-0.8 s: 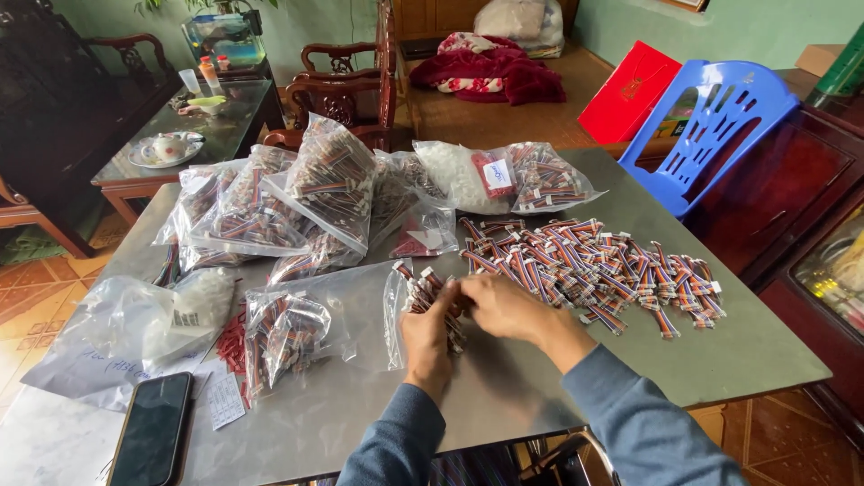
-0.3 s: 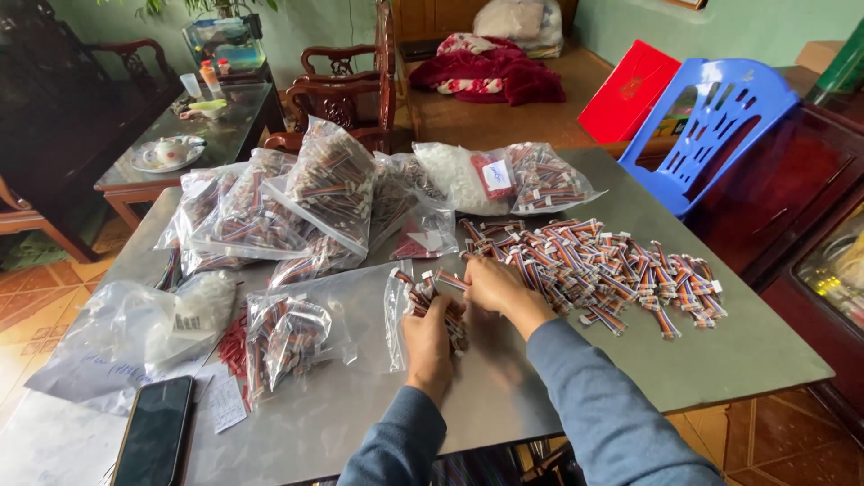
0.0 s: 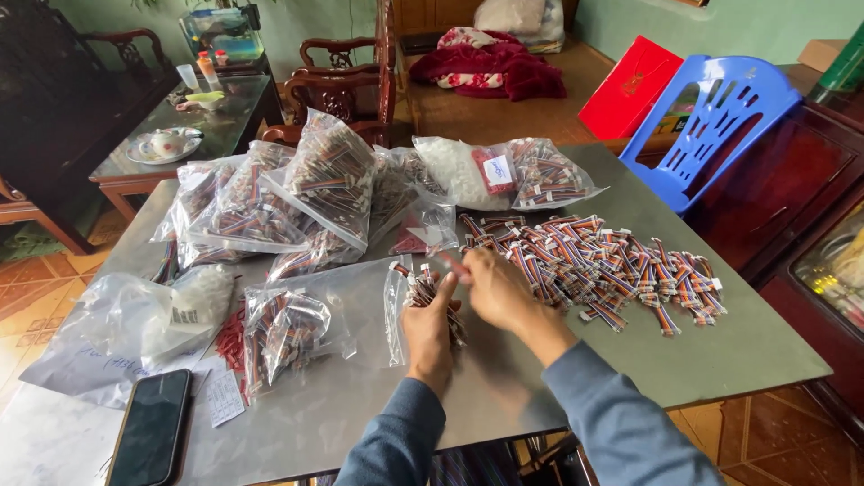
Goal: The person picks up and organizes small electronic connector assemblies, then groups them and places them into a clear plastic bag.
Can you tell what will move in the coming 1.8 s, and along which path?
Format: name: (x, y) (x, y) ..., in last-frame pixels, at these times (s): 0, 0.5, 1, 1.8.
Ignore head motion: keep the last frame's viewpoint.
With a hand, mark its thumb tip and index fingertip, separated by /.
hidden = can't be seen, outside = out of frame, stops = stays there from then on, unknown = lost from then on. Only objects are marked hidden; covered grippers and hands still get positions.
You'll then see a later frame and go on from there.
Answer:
small multicolored wire connector: hidden hidden (505, 251) (477, 305)
right hand: (471, 283)/(467, 283) (492, 291)/(534, 252) (514, 268)/(524, 257) (468, 310)/(461, 292)

